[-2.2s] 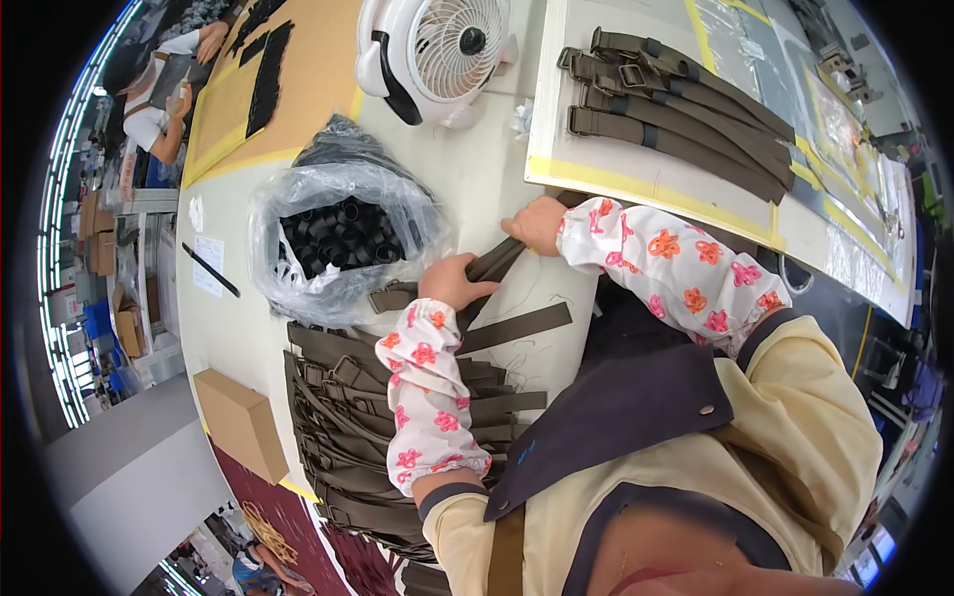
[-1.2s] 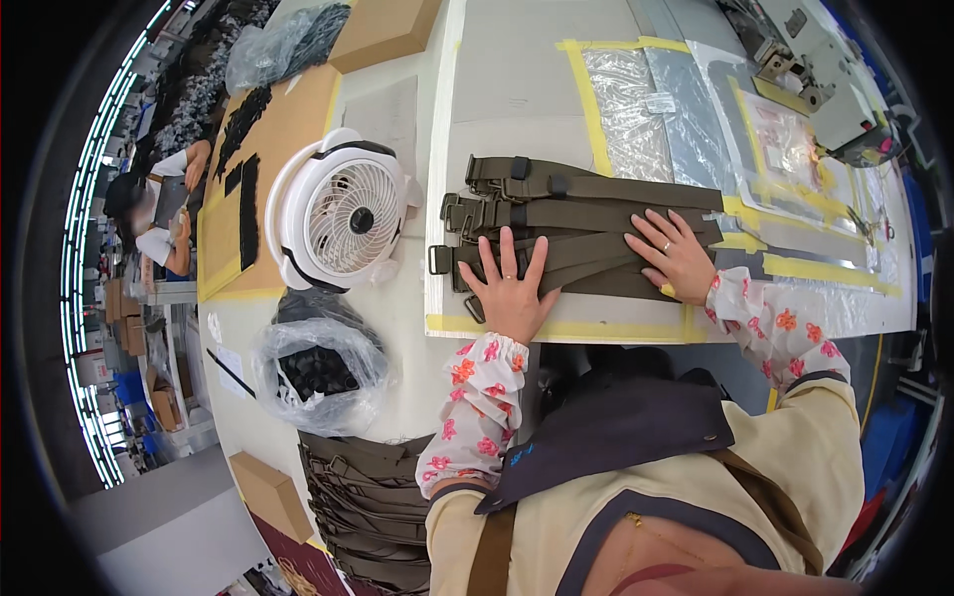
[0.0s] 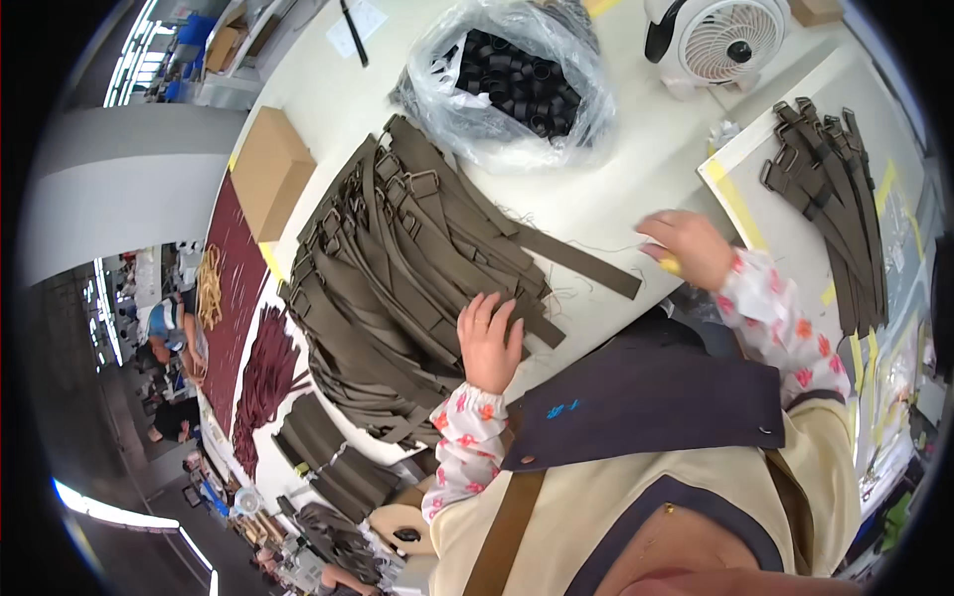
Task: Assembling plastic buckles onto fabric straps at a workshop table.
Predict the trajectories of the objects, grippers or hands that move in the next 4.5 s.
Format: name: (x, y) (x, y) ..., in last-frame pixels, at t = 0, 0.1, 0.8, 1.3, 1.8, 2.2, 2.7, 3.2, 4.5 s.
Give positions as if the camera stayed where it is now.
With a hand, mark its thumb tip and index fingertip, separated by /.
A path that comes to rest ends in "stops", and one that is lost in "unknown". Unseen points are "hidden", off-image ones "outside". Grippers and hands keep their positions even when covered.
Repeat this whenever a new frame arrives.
olive fabric strap with metal buckle: hidden hidden hidden hidden hidden hidden hidden (484, 293) (488, 256)
black keeper loop: hidden hidden (526, 251) (574, 359) (559, 335) (550, 321) (559, 336) (550, 338) (613, 280)
left hand: (522, 324)/(516, 304) (511, 328)/(505, 310) (497, 265)/(506, 249) (558, 309)/(564, 301) (514, 323)/(514, 318) (522, 332)/(520, 325) (560, 354)/(554, 343) (557, 358)/(551, 351) (581, 305)/(591, 288)
right hand: (654, 242)/(648, 225) (592, 201)/(590, 192) (556, 260)/(544, 252) (584, 322)/(577, 320) (573, 327)/(570, 306) (555, 318)/(551, 317) (565, 338)/(552, 319) (566, 333)/(551, 322) (617, 284)/(611, 275)

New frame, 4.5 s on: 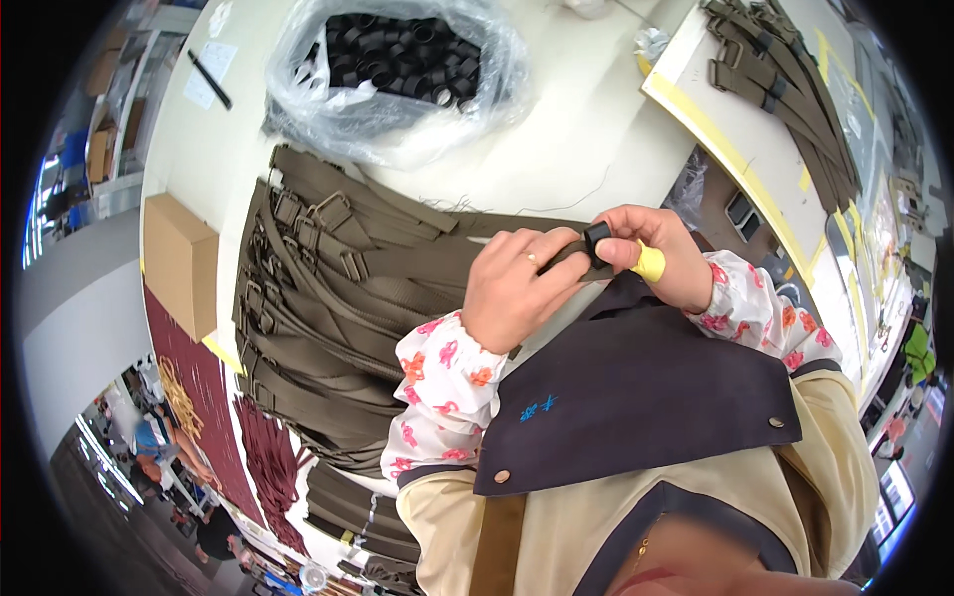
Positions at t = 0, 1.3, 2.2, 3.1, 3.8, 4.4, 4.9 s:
olive fabric strap with metal buckle: (440, 265) (804, 147) (787, 146) stops
olive fabric strap with metal buckle: hidden hidden hidden hidden hidden (393, 308) (478, 250)
black keeper loop: (596, 240) (764, 111) stops
black keeper loop: hidden hidden hidden (468, 215) (557, 292) (548, 282) (606, 210)
left hand: (567, 280)/(575, 259) (735, 122)/(760, 113) (501, 210)/(501, 182) (477, 250)/(470, 230) (551, 300)/(549, 299) (428, 312)/(426, 302) (592, 262)/(590, 219)
right hand: (604, 245)/(590, 236) (856, 224)/(858, 193) (725, 155)/(720, 124) (496, 213)/(505, 197) (568, 303)/(561, 287) (558, 291)/(551, 275) (614, 225)/(608, 221)

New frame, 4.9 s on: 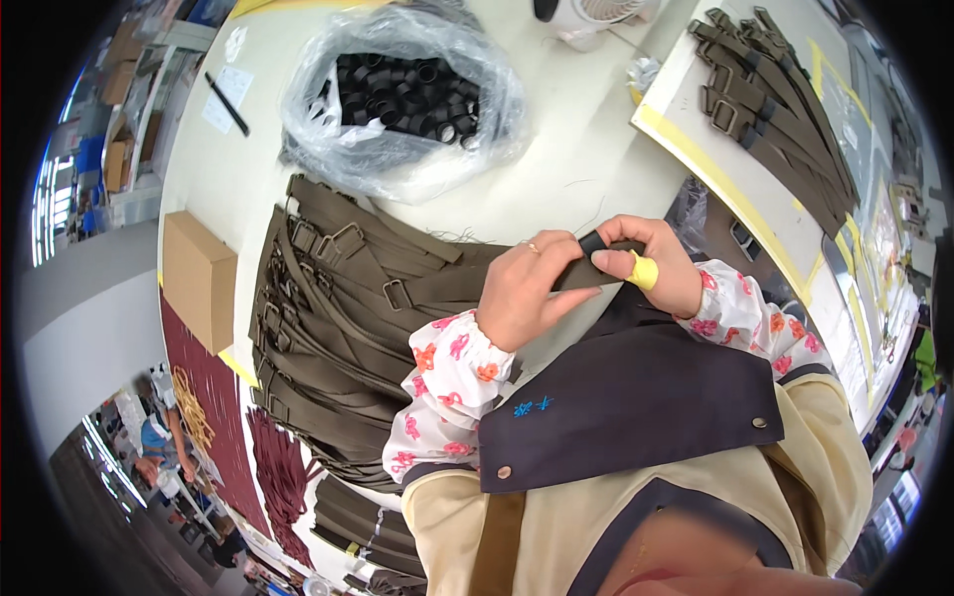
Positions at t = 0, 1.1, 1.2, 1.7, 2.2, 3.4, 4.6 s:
olive fabric strap with metal buckle: (470, 286) (673, 244) (719, 209) (773, 190) (761, 176) stops
black keeper loop: (590, 244) (654, 252) (675, 214) (750, 165) stops
black keeper loop: hidden hidden hidden hidden hidden (509, 300) (548, 286)
left hand: (582, 292)/(578, 253) (651, 257)/(646, 237) (666, 221)/(665, 203) (700, 164)/(722, 131) (428, 134)/(416, 125) (510, 300)/(506, 300) (397, 301)/(388, 280)
right hand: (600, 258)/(595, 254) (724, 254)/(709, 246) (783, 233)/(776, 220) (835, 235)/(826, 193) (781, 196)/(780, 168) (515, 318)/(519, 303) (548, 306)/(547, 283)

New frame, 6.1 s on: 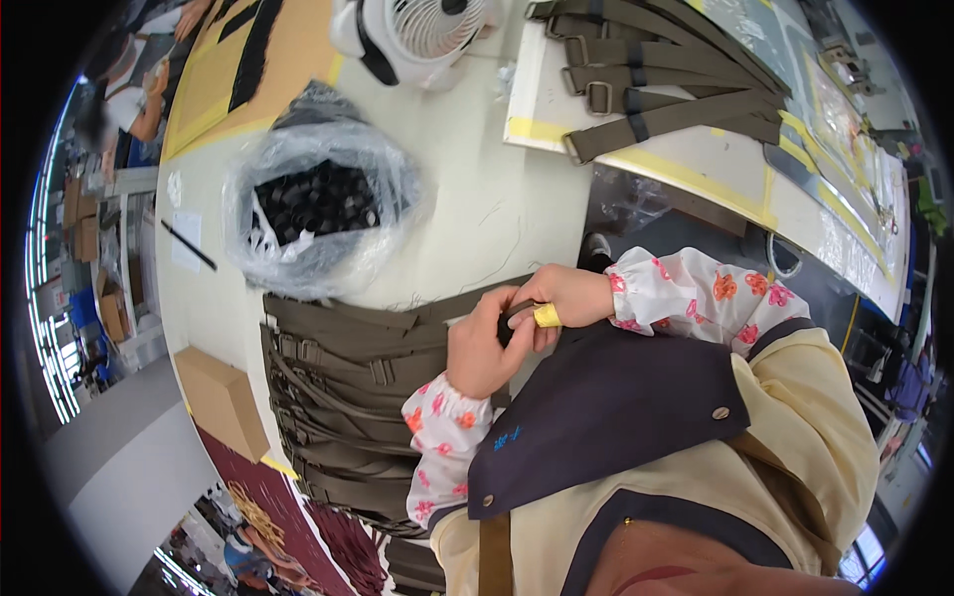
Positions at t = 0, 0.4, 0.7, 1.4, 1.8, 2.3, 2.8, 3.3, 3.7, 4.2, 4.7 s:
olive fabric strap with metal buckle: (447, 358) (604, 232) (644, 204) (664, 141) (614, 190) (568, 219) (591, 276) (552, 290) (667, 120) (665, 125) (679, 117)
black keeper loop: (505, 328) (557, 263) (610, 218) (676, 167) (681, 142) (608, 178) (599, 228) (588, 282) (574, 146) (637, 129) (637, 129)
left hand: (526, 320)/(512, 301) (574, 286)/(569, 251) (629, 239)/(618, 213) (681, 164)/(665, 152) (599, 224)/(589, 200) (577, 238)/(580, 211) (574, 290)/(594, 271) (601, 285)/(596, 250) (594, 160)/(576, 138) (490, 156)/(484, 140) (382, 233)/(373, 235)
right hand: (518, 322)/(521, 330) (669, 181)/(657, 205) (708, 158)/(693, 181) (693, 177)/(674, 166) (694, 152)/(675, 148) (624, 185)/(615, 182) (634, 268)/(633, 265) (598, 269)/(587, 270) (774, 113)/(763, 103) (783, 129)/(764, 103) (613, 174)/(590, 160)

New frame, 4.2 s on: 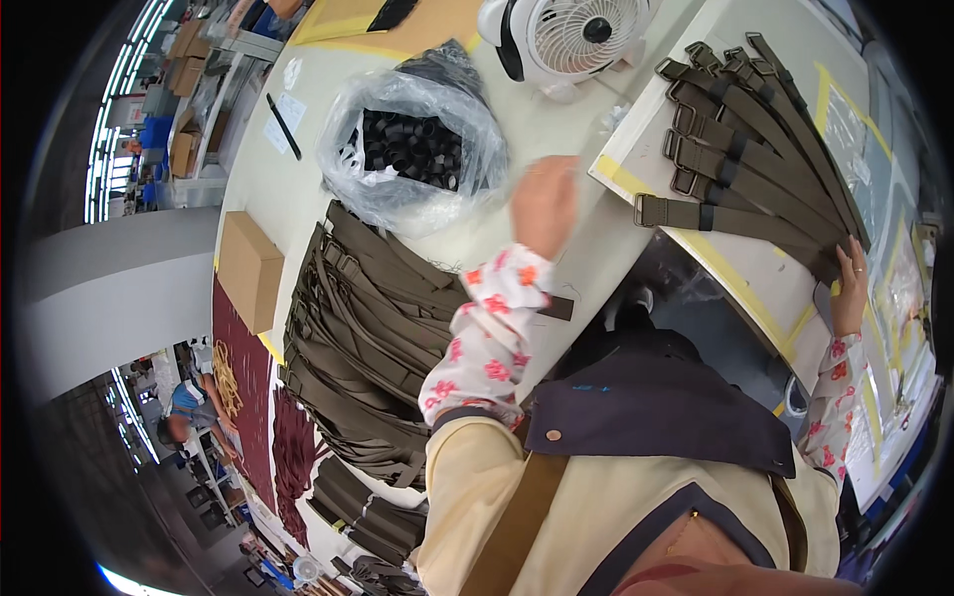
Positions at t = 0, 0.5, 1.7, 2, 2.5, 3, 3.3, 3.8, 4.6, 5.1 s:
olive fabric strap with metal buckle: hidden hidden hidden hidden hidden hidden hidden (356, 402) (435, 312) (414, 336)
black keeper loop: hidden (452, 187) (470, 272) (477, 321) (500, 351) (518, 336) (524, 324) (468, 357) (528, 311) (504, 338)
left hand: (573, 180)/(573, 164) (457, 198)/(449, 195) (450, 296)/(444, 279) (479, 334)/(474, 324) (485, 360)/(478, 340) (357, 382)/(319, 396) (345, 392)/(324, 400) (308, 383)/(303, 374) (435, 362)/(419, 347) (500, 354)/(490, 328)
right hand: (847, 279)/(840, 246) (664, 245)/(649, 224) (477, 290)/(484, 283) (477, 319)/(484, 311) (506, 357)/(512, 346) (521, 346)/(520, 335) (528, 335)/(524, 325) (476, 362)/(480, 348) (529, 319)/(532, 312) (513, 336)/(513, 330)

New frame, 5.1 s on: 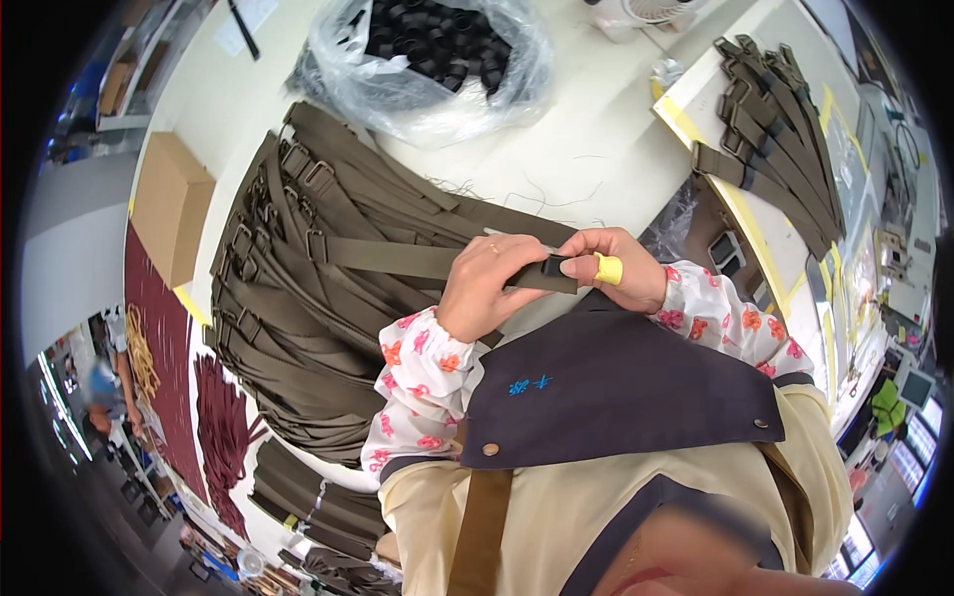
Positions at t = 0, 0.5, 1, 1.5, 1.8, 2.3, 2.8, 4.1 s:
olive fabric strap with metal buckle: (425, 262) (435, 267) (453, 285) (697, 235) (860, 157) hidden hidden hidden
black keeper loop: (553, 267) (570, 246) (575, 278) (575, 251) hidden hidden hidden hidden
left hand: (541, 288)/(541, 252) (535, 278)/(547, 267) (556, 301)/(563, 294) (595, 245)/(589, 233) (801, 147)/(827, 135) (586, 379)/(584, 377) (565, 344)/(562, 342) (545, 295)/(545, 295)
right hand: (568, 264)/(560, 260) (588, 248)/(580, 250) (584, 283)/(582, 299) (798, 241)/(787, 227) (889, 215)/(894, 195) (859, 186)/(855, 164) (632, 264)/(601, 264) unknown

